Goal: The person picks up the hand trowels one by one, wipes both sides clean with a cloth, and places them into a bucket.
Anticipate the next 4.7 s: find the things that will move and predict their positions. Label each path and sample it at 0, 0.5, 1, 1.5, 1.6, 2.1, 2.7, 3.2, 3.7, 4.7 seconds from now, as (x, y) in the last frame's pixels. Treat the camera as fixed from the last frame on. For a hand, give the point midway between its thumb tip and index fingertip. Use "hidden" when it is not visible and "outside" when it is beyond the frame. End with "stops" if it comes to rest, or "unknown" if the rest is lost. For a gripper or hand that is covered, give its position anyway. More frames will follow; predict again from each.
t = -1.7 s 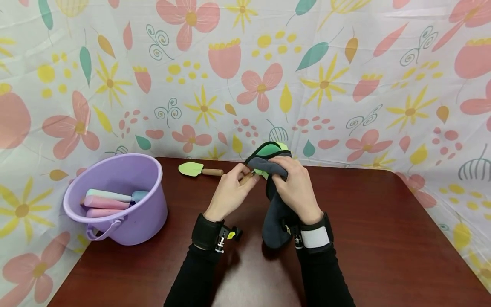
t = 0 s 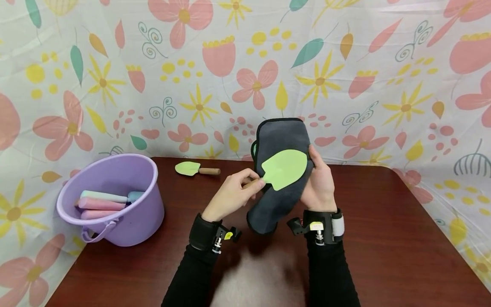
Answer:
wide green trowel with wooden handle: (272, 177) (270, 176) (258, 172) (253, 163) (255, 163) (252, 164) (254, 168) (270, 176) (265, 168) (204, 162)
dark gray and green cloth: (282, 174) (290, 170) (293, 169) (266, 180) (265, 180) (274, 178) (283, 173) (277, 173) (279, 178) (325, 183)
left hand: (270, 185) (267, 186) (257, 179) (254, 172) (255, 172) (252, 174) (254, 178) (268, 185) (267, 178) (206, 171)
right hand: (313, 145) (323, 142) (322, 144) (293, 147) (291, 147) (302, 146) (313, 144) (309, 147) (308, 146) (347, 149)

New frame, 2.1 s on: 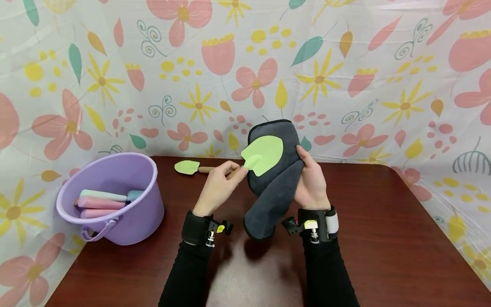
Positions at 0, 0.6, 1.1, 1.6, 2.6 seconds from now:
wide green trowel with wooden handle: (252, 163) (254, 166) (269, 174) (265, 167) (204, 161)
dark gray and green cloth: (274, 177) (283, 171) (276, 171) (278, 177) (324, 182)
left hand: (252, 172) (254, 176) (268, 183) (267, 177) (206, 169)
right hand: (302, 144) (313, 142) (309, 145) (307, 145) (346, 147)

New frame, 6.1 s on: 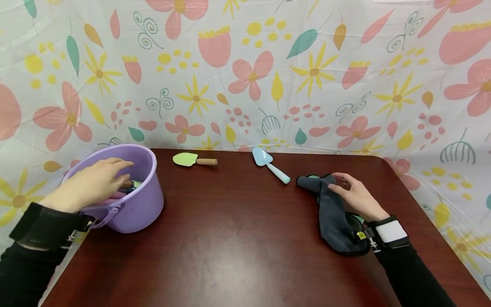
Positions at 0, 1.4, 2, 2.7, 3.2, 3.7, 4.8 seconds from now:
dark gray and green cloth: (336, 213) (334, 215) (331, 217) (328, 220) (332, 217) (334, 193) (278, 173)
light blue trowel: (269, 165) (269, 165) (269, 164) (270, 165) (278, 174) (266, 157) (266, 155)
left hand: (139, 172) (260, 172) (285, 172) (280, 176) (277, 180) (267, 167) (268, 162)
right hand: (340, 179) (330, 191) (326, 196) (328, 199) (337, 193) (346, 167) (293, 153)

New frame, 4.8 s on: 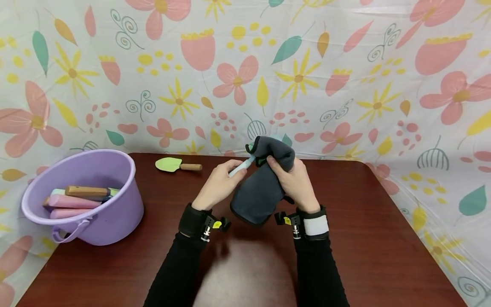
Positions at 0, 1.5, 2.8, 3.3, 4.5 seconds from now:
dark gray and green cloth: (262, 179) (289, 176) (267, 189) (280, 186) (263, 192)
light blue trowel: (250, 161) (250, 159) (250, 167) (254, 167) (249, 172)
right hand: (278, 159) (312, 151) (280, 165) (297, 159) (275, 167)

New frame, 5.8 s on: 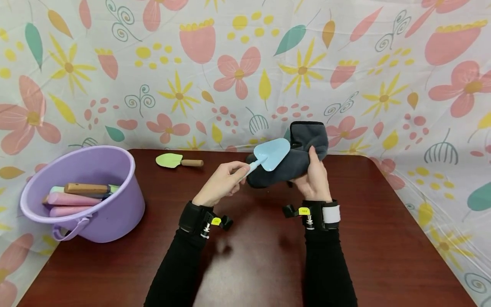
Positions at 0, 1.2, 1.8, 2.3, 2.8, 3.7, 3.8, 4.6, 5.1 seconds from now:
dark gray and green cloth: (294, 155) (297, 150) (292, 152) (272, 154) (283, 153) (292, 152) (286, 154) (290, 152) (307, 151)
light blue trowel: (260, 161) (255, 167) (256, 163) (259, 163) (261, 168) (255, 158) (254, 157) (253, 165) (250, 166)
left hand: (257, 171) (252, 175) (253, 171) (256, 172) (257, 176) (252, 168) (252, 167) (251, 174) (246, 173)
right hand: (317, 145) (320, 149) (315, 150) (297, 150) (309, 149) (314, 150) (309, 151) (313, 151) (332, 150)

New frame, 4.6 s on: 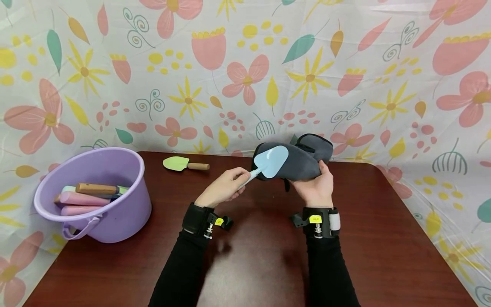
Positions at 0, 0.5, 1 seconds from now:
dark gray and green cloth: (296, 157) (314, 157) hidden
light blue trowel: (260, 170) (257, 170) (241, 169)
left hand: (257, 178) (253, 178) (240, 179)
right hand: (319, 157) (338, 156) unknown

